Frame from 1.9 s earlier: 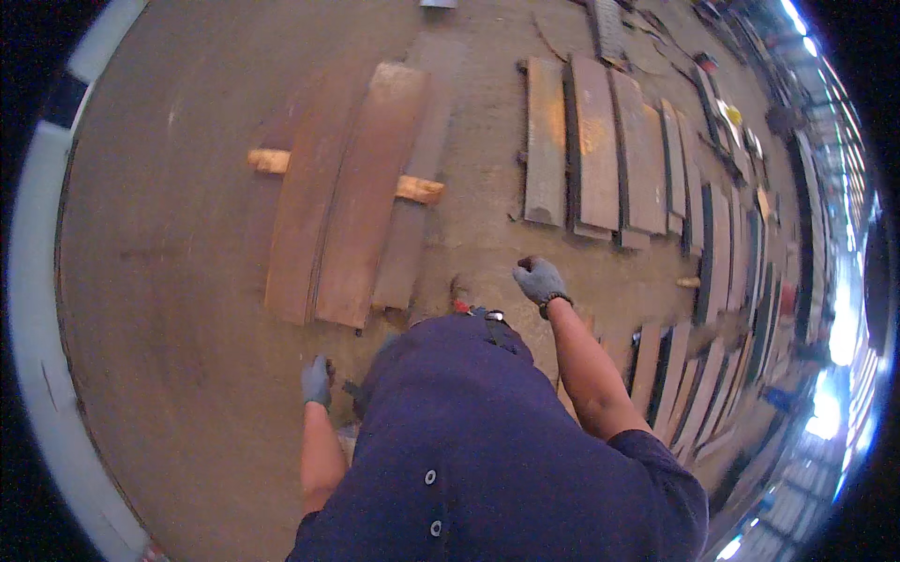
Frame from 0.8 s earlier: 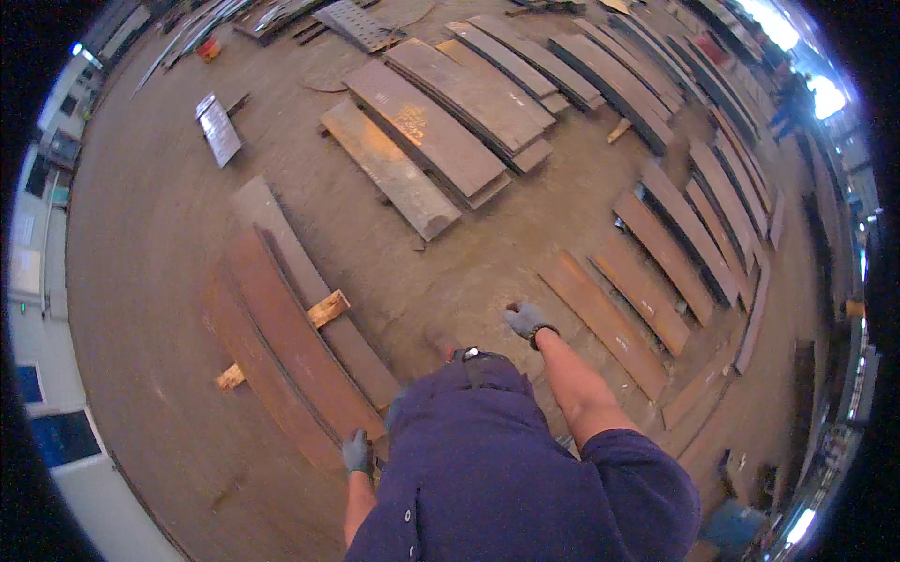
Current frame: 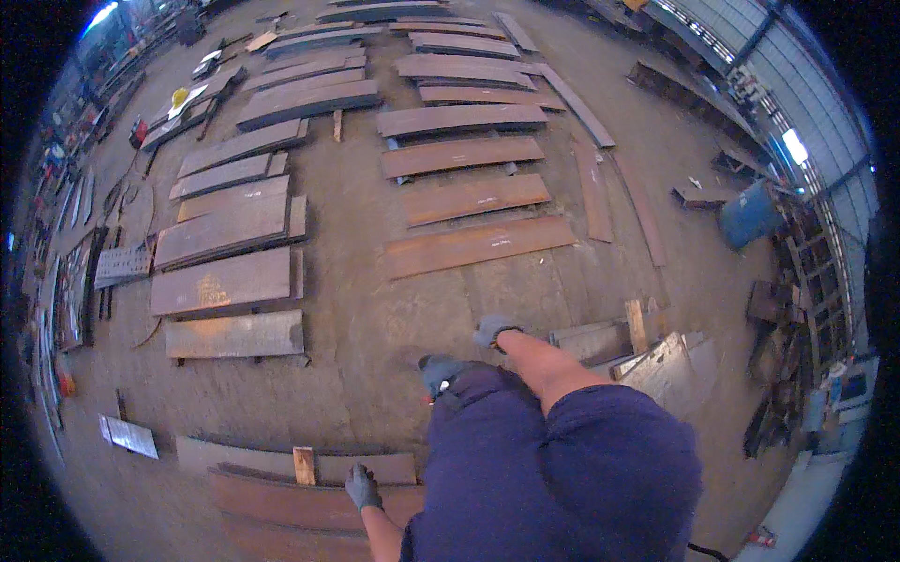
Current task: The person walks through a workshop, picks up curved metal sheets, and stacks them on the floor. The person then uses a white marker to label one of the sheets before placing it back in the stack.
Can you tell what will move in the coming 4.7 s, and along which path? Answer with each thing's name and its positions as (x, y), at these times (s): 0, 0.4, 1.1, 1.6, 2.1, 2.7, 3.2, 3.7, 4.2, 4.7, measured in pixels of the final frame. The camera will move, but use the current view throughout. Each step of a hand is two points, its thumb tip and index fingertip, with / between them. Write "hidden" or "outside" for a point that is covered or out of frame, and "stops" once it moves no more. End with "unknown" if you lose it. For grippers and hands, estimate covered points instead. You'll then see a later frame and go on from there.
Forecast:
left hand: (362, 466)/(365, 469) (389, 459)/(384, 462) (355, 365)/(354, 368) (359, 321)/(357, 324) (355, 321)/(352, 325) (370, 329)/(365, 328) (375, 323)/(374, 328) (381, 340)/(381, 339) (381, 336)/(379, 341) (384, 331)/(383, 336)
right hand: (477, 336)/(482, 333) (434, 317)/(436, 312) (514, 266)/(516, 268) (533, 299)/(535, 305) (515, 291)/(518, 292) (508, 267)/(511, 273) (516, 291)/(517, 295) (513, 270)/(515, 274) stops

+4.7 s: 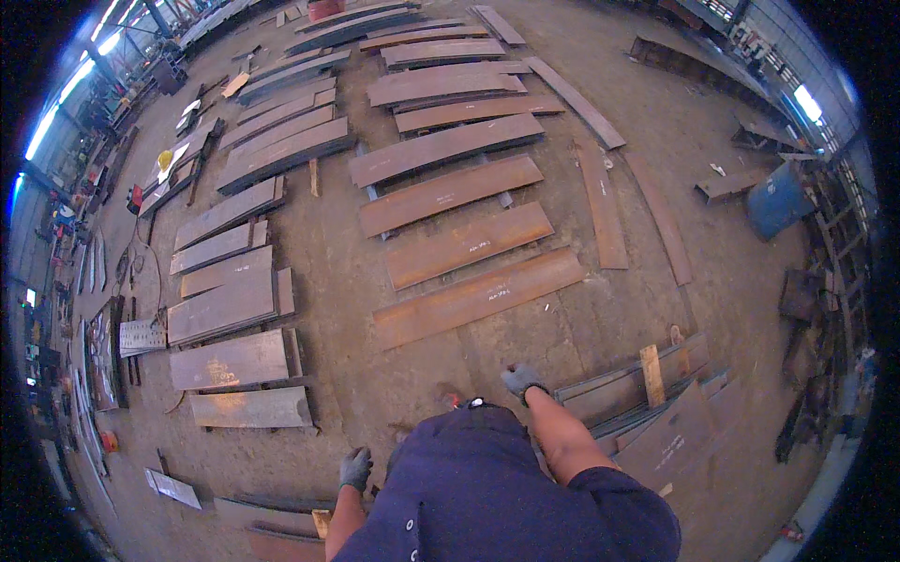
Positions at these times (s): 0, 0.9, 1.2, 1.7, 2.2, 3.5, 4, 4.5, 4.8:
left hand: (367, 449)/(369, 448) (371, 452)/(373, 451) (373, 457)/(375, 457) (373, 458)/(376, 456) (373, 462)/(375, 463) (377, 468)/(378, 468) (376, 465)/(377, 464) stops

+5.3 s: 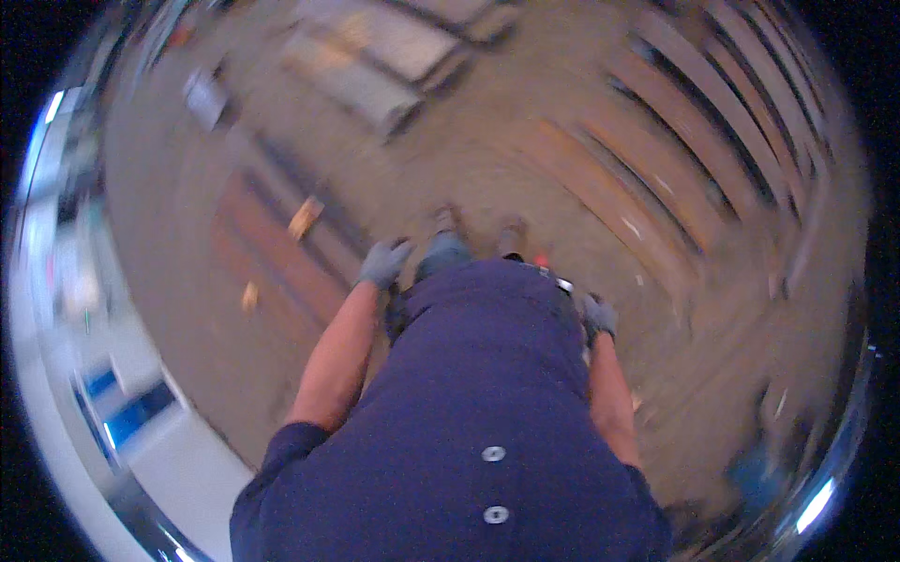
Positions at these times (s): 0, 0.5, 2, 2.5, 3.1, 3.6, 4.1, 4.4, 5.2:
left hand: (409, 246)/(406, 243) (420, 353)/(422, 357) (404, 383)/(412, 383) (388, 373)/(391, 370) (334, 362)/(341, 362) (335, 333)/(340, 331) (342, 348)/(347, 348) (343, 339)/(349, 338) (408, 372)/(413, 374)
right hand: (583, 296)/(587, 296) (607, 196)/(609, 191) (411, 229)/(422, 214) (439, 235)/(453, 222) (484, 279)/(496, 278) (479, 251)/(491, 244) (471, 245)/(485, 240) (496, 253)/(506, 247) (366, 192)/(371, 179)

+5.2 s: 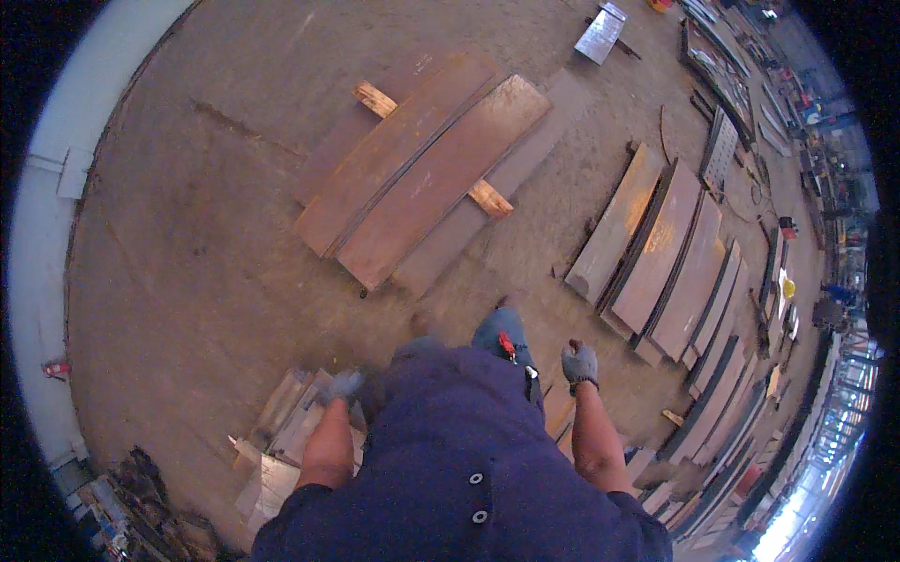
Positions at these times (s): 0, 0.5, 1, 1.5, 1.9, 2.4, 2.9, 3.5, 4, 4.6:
long rust-brown steel sheet: (443, 177) (443, 177) (443, 177) (458, 168) (451, 173) (438, 197) (435, 197) (448, 194) (466, 157) (472, 152)
left hand: (362, 375)/(355, 373) (404, 348)/(408, 356) (485, 345)/(488, 353) (506, 285)/(507, 299) (481, 259)/(480, 273) (355, 286)/(355, 302) (352, 284)/(352, 302) (350, 294)/(350, 303) (424, 235)/(411, 231) (484, 96)/(464, 73)
right hand: (566, 348)/(571, 343) (555, 163)/(556, 158) (533, 105)/(538, 106) (538, 103)/(545, 103) (542, 106)/(544, 104) (558, 90)/(563, 92) (550, 80)/(563, 86) (533, 117)/(541, 114) (533, 105)/(540, 96) (525, 96)/(525, 86)

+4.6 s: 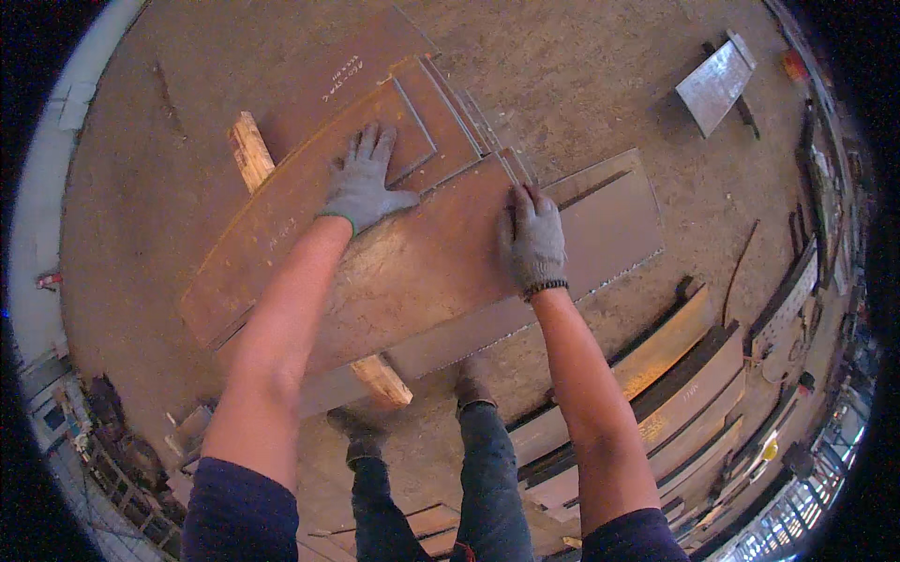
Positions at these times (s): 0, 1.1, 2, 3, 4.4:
long rust-brown steel sheet: (391, 271) (385, 291) (366, 298) (369, 304) (363, 307)
left hand: (412, 198)/(384, 129) (437, 220)/(420, 175) (422, 287)/(389, 263) (422, 287)/(399, 266) (447, 239)/(427, 208)
right hand: (507, 215)/(518, 188) (488, 158)/(491, 139) (508, 140)/(521, 154) (520, 152)/(533, 161) (497, 168)/(503, 160)

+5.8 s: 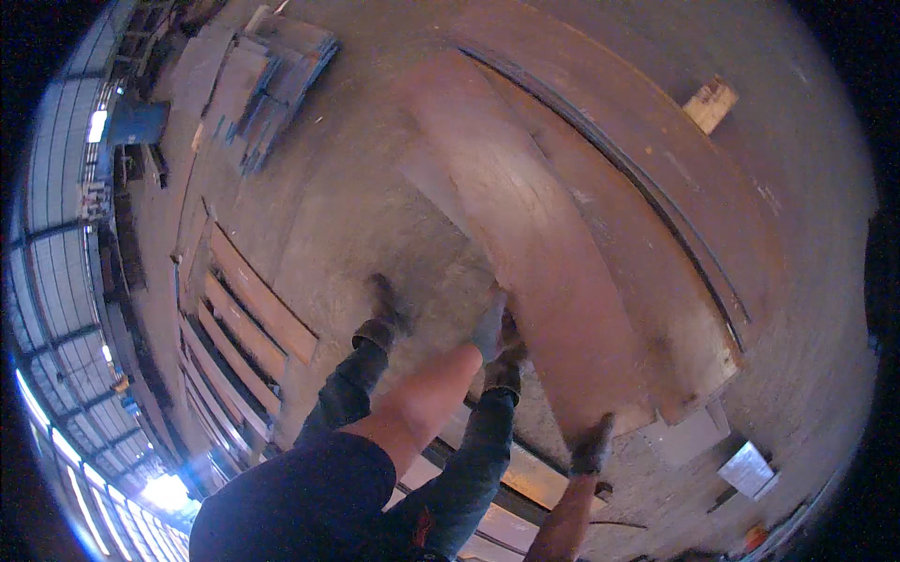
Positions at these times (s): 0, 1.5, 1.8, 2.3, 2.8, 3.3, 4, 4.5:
long rust-brown steel sheet: (539, 253) (230, 222) (120, 202) (124, 132) (136, 128) (123, 153) (171, 255) (224, 292)
left hand: (500, 289)/(513, 304) (276, 231)/(320, 229) (37, 282)/(47, 230) unknown
right hand: (606, 418)/(597, 405) (119, 343)/(171, 344) unknown

